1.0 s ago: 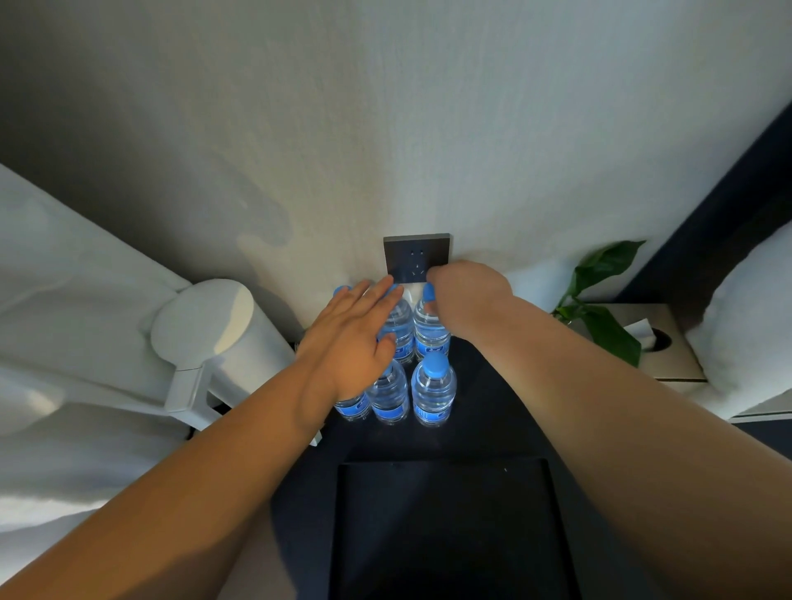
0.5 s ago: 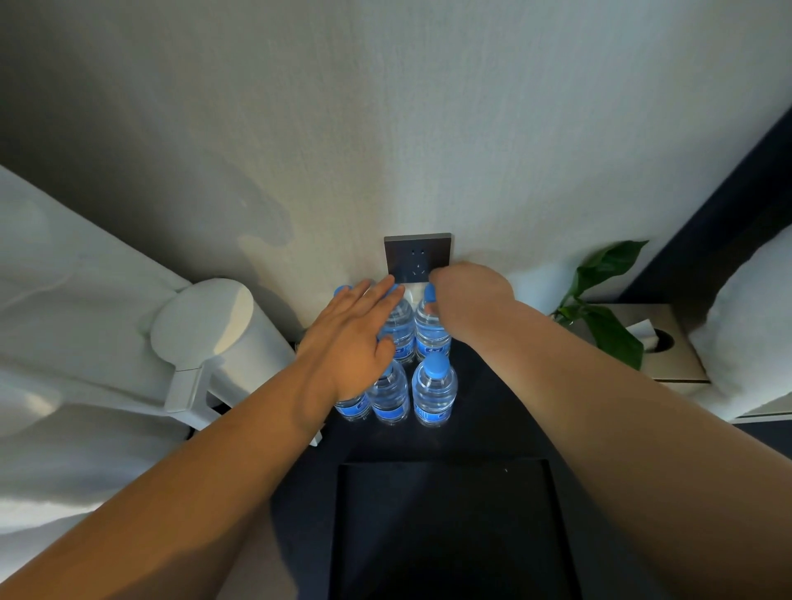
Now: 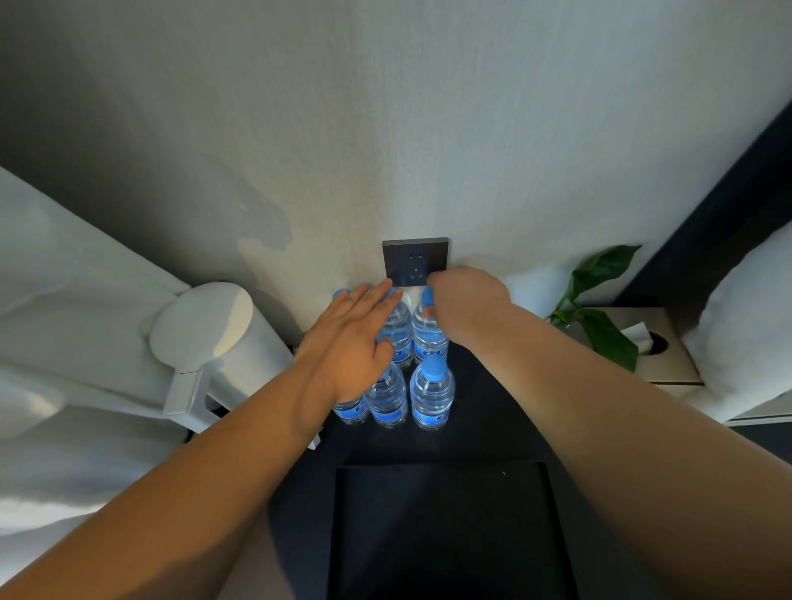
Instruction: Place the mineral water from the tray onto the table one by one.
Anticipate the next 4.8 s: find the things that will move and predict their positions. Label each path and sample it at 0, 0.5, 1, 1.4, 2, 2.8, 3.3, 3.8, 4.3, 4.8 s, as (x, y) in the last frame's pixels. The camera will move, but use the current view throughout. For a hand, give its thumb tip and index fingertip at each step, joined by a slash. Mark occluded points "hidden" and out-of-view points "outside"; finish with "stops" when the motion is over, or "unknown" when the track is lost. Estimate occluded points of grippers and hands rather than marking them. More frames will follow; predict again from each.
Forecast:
left hand: (383, 335)/(392, 287) (389, 333)/(392, 286) (341, 353)/(347, 334) (328, 367)/(339, 341) (331, 377)/(327, 362) (340, 370)/(324, 370) (342, 375)/(329, 366) (335, 379)/(342, 356) (335, 373)/(324, 374) (331, 371)/(324, 370)
right hand: (429, 304)/(438, 296) (398, 318)/(405, 295) (371, 364)/(369, 341) (380, 369)/(376, 360) (373, 379)/(378, 366) (374, 375)/(382, 367) (375, 377)/(382, 364) (395, 378)/(378, 362) (368, 373)/(389, 371) (361, 381)/(373, 353)

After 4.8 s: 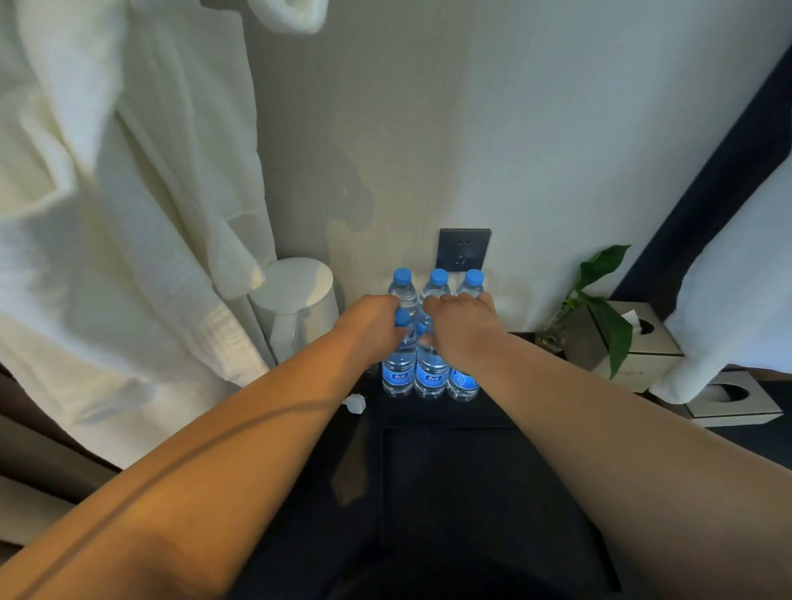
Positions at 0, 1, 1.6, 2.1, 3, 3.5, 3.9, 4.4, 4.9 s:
blue-capped water bottle: (398, 360) (401, 348) (401, 338) (403, 339) (415, 370) (415, 370) (415, 370) (415, 370) hidden
blue-capped water bottle: (431, 361) (432, 351) (432, 342) stops
blue-capped water bottle: (463, 375) (463, 375) (463, 375) (463, 375) (464, 363) (465, 360) (467, 357) (463, 344) (462, 344)
left hand: (398, 325)/(392, 324) (400, 317)/(399, 310) (399, 307)/(396, 304) (410, 315)/(407, 294) (436, 330)/(445, 290) (440, 337)/(445, 290) (435, 334)/(445, 290) (429, 329)/(444, 288) (438, 335)/(444, 291)
right hand: (423, 332)/(432, 313) (438, 318)/(441, 306) (434, 307)/(442, 299) (434, 317)/(445, 287) (471, 328)/(479, 317) (475, 324)/(486, 313) (476, 323)/(484, 308) (467, 308)/(480, 294) (465, 307)/(479, 294)

